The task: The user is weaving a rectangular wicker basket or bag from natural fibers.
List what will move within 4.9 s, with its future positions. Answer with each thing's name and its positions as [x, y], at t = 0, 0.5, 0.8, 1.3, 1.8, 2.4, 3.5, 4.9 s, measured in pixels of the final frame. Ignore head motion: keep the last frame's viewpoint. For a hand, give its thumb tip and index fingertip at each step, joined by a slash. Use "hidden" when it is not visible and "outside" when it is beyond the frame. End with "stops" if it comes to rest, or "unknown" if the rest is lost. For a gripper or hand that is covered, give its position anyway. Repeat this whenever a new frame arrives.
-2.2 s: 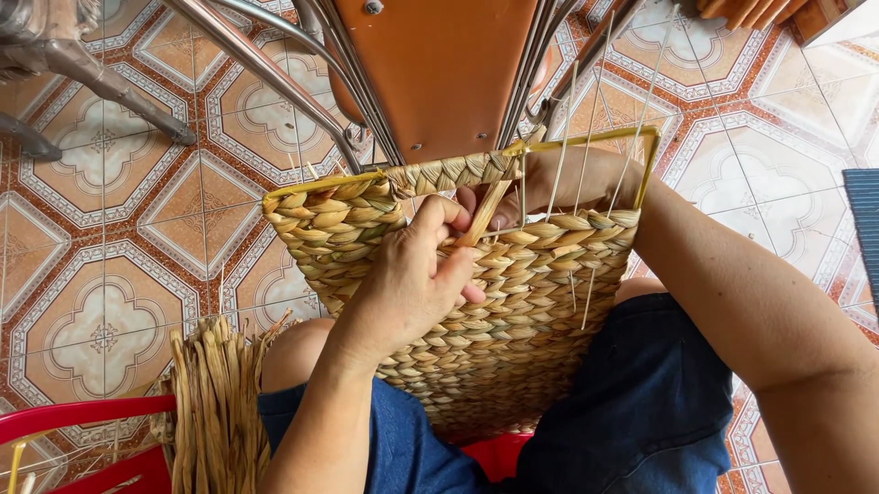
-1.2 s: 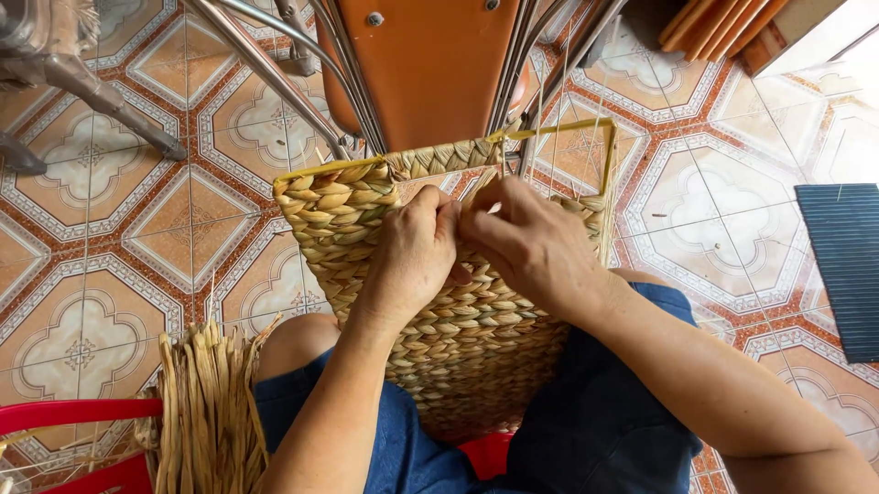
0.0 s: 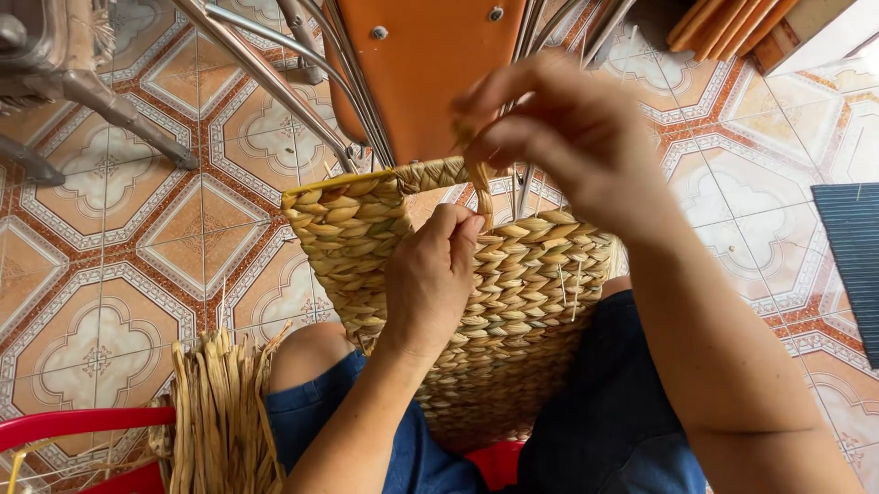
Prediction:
short dried fiber strand: [479, 178] [478, 198] [488, 177] [488, 184] [493, 196] [490, 200] [486, 203] [533, 258]
left hand: [479, 219]/[469, 230] [475, 218]/[472, 226] [479, 206]/[473, 248] [487, 210]/[495, 225] [506, 233]/[497, 234] [503, 230]/[479, 213] [471, 208]/[471, 227] [478, 242]/[496, 217]
right hand: [499, 131]/[489, 124] [494, 199]/[476, 188] [495, 162]/[501, 177] [502, 189]/[495, 177] [510, 194]/[498, 187] [497, 211]/[476, 203] [496, 252]/[491, 229] [536, 252]/[510, 232]

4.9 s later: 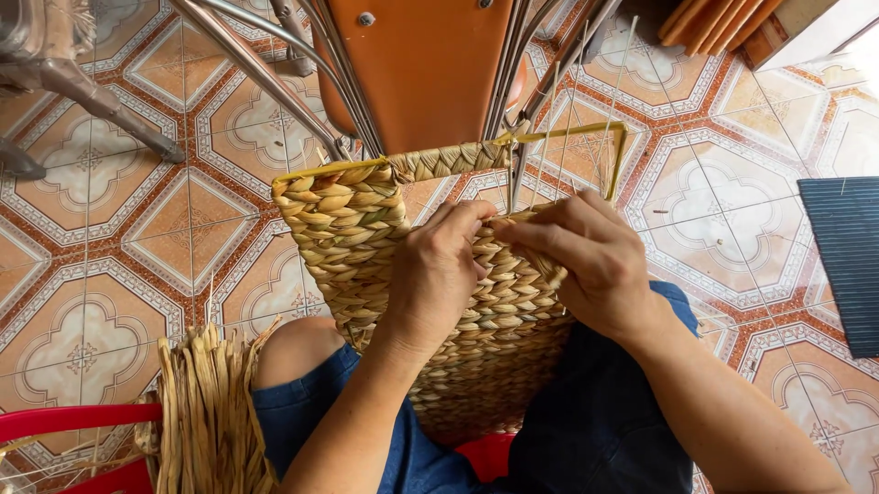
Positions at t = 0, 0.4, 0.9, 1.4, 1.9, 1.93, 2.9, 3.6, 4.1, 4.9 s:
short dried fiber strand: [529, 254] [480, 169] [478, 190] [486, 172] [488, 187] [489, 187] [493, 206] [500, 216] [521, 239] [526, 220]
left hand: [471, 237]/[490, 212] [490, 215]/[486, 223] [488, 200]/[486, 210] [483, 201]/[480, 225] [506, 222]/[491, 221] [506, 222]/[492, 222] [494, 224]/[485, 207] [490, 204]/[491, 226] [487, 209]/[483, 207] [480, 225]/[500, 208]
right hand: [532, 247]/[505, 227] [480, 176]/[465, 161] [486, 179]/[462, 170] [498, 131]/[490, 132] [493, 176]/[495, 175] [493, 174]/[494, 176] [501, 199]/[481, 188] [503, 243]/[515, 226] [553, 259]/[556, 258] [528, 245]/[521, 224]

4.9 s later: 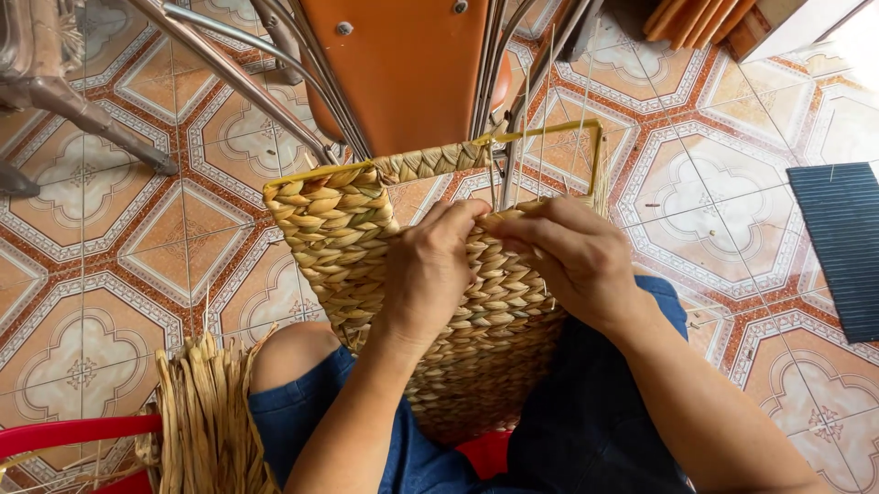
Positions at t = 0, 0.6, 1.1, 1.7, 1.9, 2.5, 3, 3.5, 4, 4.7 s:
woven wicker panel on yellow frame: [448, 294] [442, 301] [443, 305] [443, 305] [442, 308] [444, 304] [442, 312] [442, 305] [446, 301] [450, 312]
short dried fiber strand: [505, 218] [476, 184] [490, 204] [502, 209] [505, 210] [507, 211] [506, 216] [513, 212] hidden hidden
left hand: [463, 226]/[482, 208] [475, 216]/[472, 199] [478, 209]/[490, 204] [472, 222]/[487, 194] [490, 213]/[499, 212] [497, 202]/[498, 213] [489, 210]/[500, 219] [448, 226]/[441, 190] [503, 318]/[498, 277] [285, 265]/[251, 248]
right hand: [507, 243]/[499, 222] [521, 176]/[510, 158] [508, 205]/[498, 183] [518, 216]/[535, 204] [524, 218]/[546, 215] [519, 210]/[526, 205] [526, 220]/[536, 218] [537, 226]/[550, 224] [470, 234]/[451, 193] [410, 275]/[428, 235]

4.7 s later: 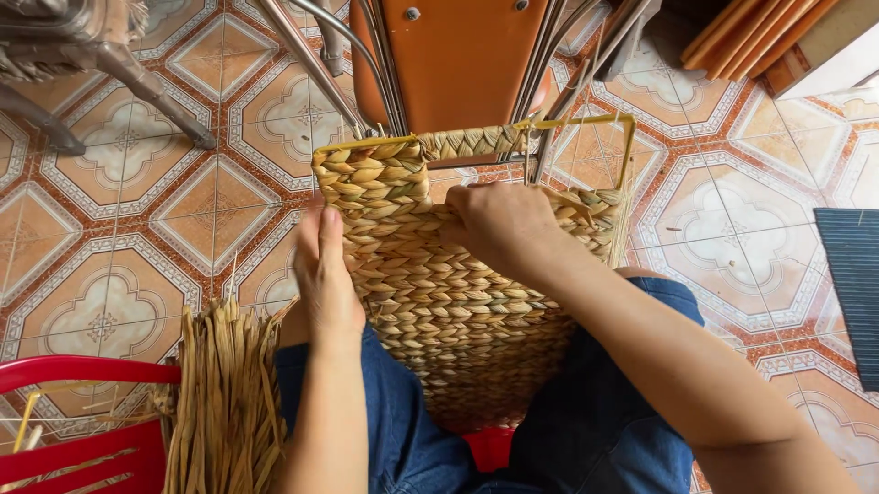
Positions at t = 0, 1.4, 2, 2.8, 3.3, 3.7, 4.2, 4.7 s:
woven wicker panel on yellow frame: [470, 281] [452, 263] [456, 268] [458, 266] [464, 274] stops
long dried fiber strand: hidden [191, 416] [216, 330] [474, 256] [638, 210] [615, 241] [585, 216] [674, 247]
left hand: [327, 215]/[297, 199] [229, 334]/[217, 336] [217, 263]/[227, 244] [552, 205]/[561, 167] [505, 207]/[512, 194] [509, 209]/[516, 195] [492, 166]/[495, 172] [483, 199]/[469, 198]
right hand: [438, 241]/[458, 208] [526, 210]/[518, 206] [486, 249]/[476, 234] [790, 266]/[757, 254] [646, 236]/[658, 237] [610, 250]/[612, 251] [548, 205]/[554, 218] [556, 198]/[595, 205]

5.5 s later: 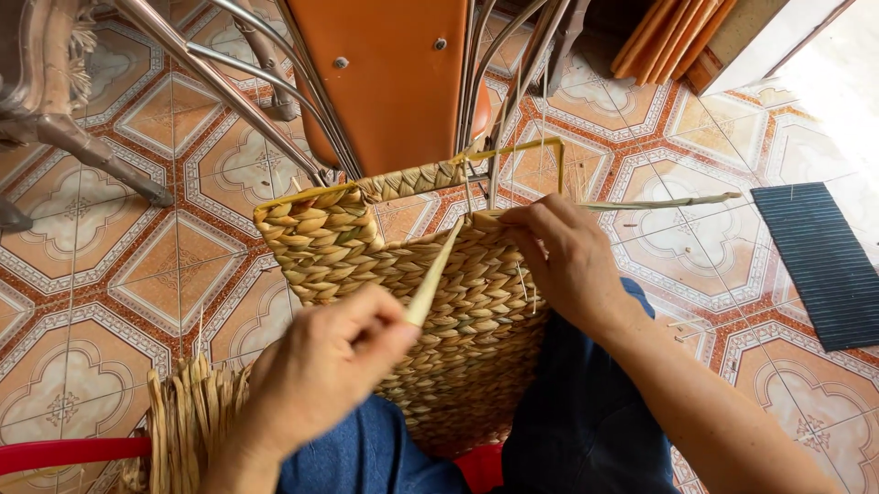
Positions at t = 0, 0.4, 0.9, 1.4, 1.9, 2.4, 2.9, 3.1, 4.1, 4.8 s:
long dried fiber strand: [577, 207] [583, 207] [543, 246] [554, 254] [592, 273] [616, 117] [668, 149] [585, 199] [365, 169] [501, 338]
left hand: [406, 322]/[397, 330] [503, 261]/[497, 232] [470, 218]/[489, 208] [480, 201]/[504, 195] [488, 198]/[483, 195] [506, 202]/[499, 200] [507, 193]/[502, 197] [517, 202]/[521, 198] [439, 205]/[445, 208] [470, 224]/[458, 192]
right hand: [510, 234]/[515, 226] [516, 240]/[510, 219] [503, 226]/[494, 186] [534, 228]/[543, 186] [538, 264]/[558, 243] [534, 215]/[529, 202] [591, 192]/[567, 187] [584, 209]/[580, 173] [569, 214]/[579, 199] [532, 215]/[526, 195]

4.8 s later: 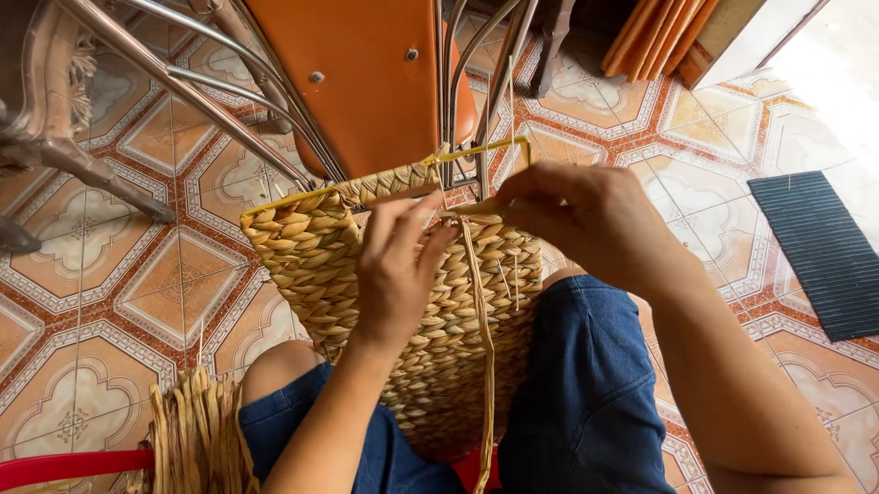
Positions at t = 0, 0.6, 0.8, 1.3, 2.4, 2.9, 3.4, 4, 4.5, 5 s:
long dried fiber strand: [486, 336] [538, 316] [623, 248] [645, 216] [566, 373] [608, 335] [606, 350] [604, 343] [604, 345] [638, 184]
left hand: [454, 226]/[440, 196] [419, 217]/[414, 214] [432, 218]/[420, 212] [437, 217]/[428, 218] [446, 230]/[462, 216] [450, 219]/[454, 205] [457, 215]/[457, 201] [468, 197]/[476, 196] [466, 194]/[468, 191] [494, 204]/[486, 202]
right hand: [511, 216]/[505, 196] [498, 265]/[481, 249] [537, 228]/[517, 232] [574, 212]/[548, 228] [532, 325]/[511, 324] [484, 201]/[484, 190] [500, 227]/[499, 211] [488, 219]/[497, 189] [513, 257]/[499, 228] [549, 196]/[528, 180]

